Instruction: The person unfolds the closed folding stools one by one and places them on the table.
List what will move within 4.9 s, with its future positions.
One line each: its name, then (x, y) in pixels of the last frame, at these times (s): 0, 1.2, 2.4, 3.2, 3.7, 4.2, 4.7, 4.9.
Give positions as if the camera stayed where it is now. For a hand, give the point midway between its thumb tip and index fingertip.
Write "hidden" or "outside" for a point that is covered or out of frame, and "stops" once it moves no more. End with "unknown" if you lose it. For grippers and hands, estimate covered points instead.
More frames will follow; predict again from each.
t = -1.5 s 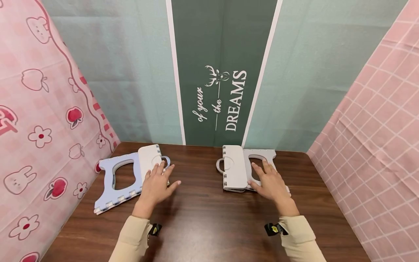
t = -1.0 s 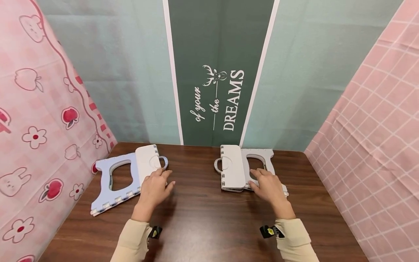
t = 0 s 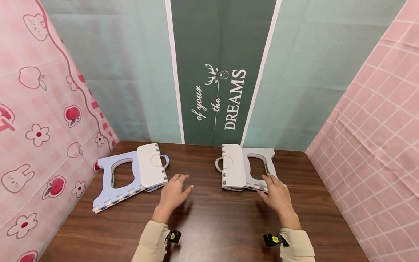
left hand: (194, 183) (213, 181) (224, 177) (229, 176) stops
right hand: (267, 185) (279, 187) (282, 188) (283, 189) stops

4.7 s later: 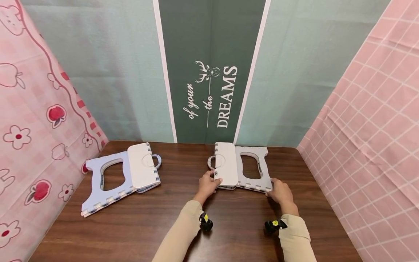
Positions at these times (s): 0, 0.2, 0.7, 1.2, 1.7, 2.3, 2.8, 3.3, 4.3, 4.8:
left hand: (222, 176) (222, 176) (220, 178) (217, 181) (215, 179) (216, 178) (217, 179) (218, 175) (226, 168) (231, 168)
right hand: (275, 189) (275, 188) (273, 190) (270, 193) (267, 195) (266, 195) (266, 195) (263, 196) (258, 198) (258, 201)

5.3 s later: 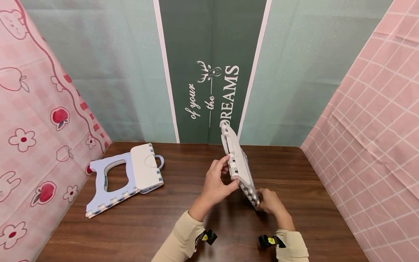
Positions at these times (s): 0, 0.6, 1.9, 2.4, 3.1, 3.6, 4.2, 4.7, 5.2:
gray and white folding stool: (240, 164) (241, 164) (246, 164) (247, 164) stops
left hand: (238, 170) (243, 169) (253, 167) (256, 167) (264, 168) stops
right hand: (262, 204) (260, 202) (256, 207) (254, 209) (252, 211) (252, 210) (252, 207) (253, 200) (253, 200)

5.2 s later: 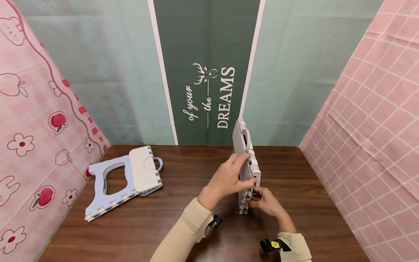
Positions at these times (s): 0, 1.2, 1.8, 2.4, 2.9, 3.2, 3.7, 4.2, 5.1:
left hand: (257, 168) (244, 182) (246, 194) (247, 196) (248, 197) (248, 195) stops
right hand: (250, 199) (249, 200) (249, 201) (249, 201) (250, 202) (252, 201) (257, 201) (260, 201) (266, 198)

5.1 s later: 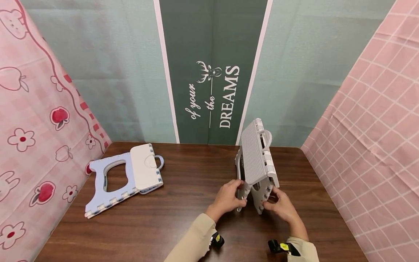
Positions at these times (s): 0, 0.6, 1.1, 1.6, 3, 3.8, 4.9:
gray and white folding stool: (255, 164) (257, 163) (258, 163) (260, 162) (262, 161) stops
left hand: (250, 194) (249, 194) (249, 193) (248, 191) (248, 188) (250, 186) (254, 172)
right hand: (268, 199) (272, 199) (275, 197) (278, 194) (284, 192) (286, 191) (300, 177)

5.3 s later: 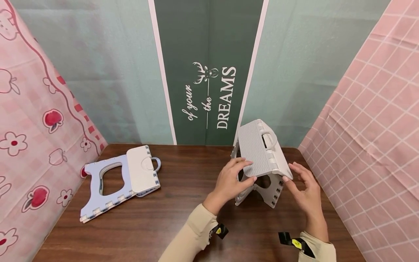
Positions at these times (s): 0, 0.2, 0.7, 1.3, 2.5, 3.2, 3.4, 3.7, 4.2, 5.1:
left hand: (259, 172) (262, 172) (269, 171) (270, 172) (271, 171) (270, 170) (270, 170) (271, 170) (273, 170) (266, 175)
right hand: (294, 174) (292, 173) (284, 169) (282, 168) (281, 169) (281, 170) (280, 170) (280, 171) (281, 170) (279, 175)

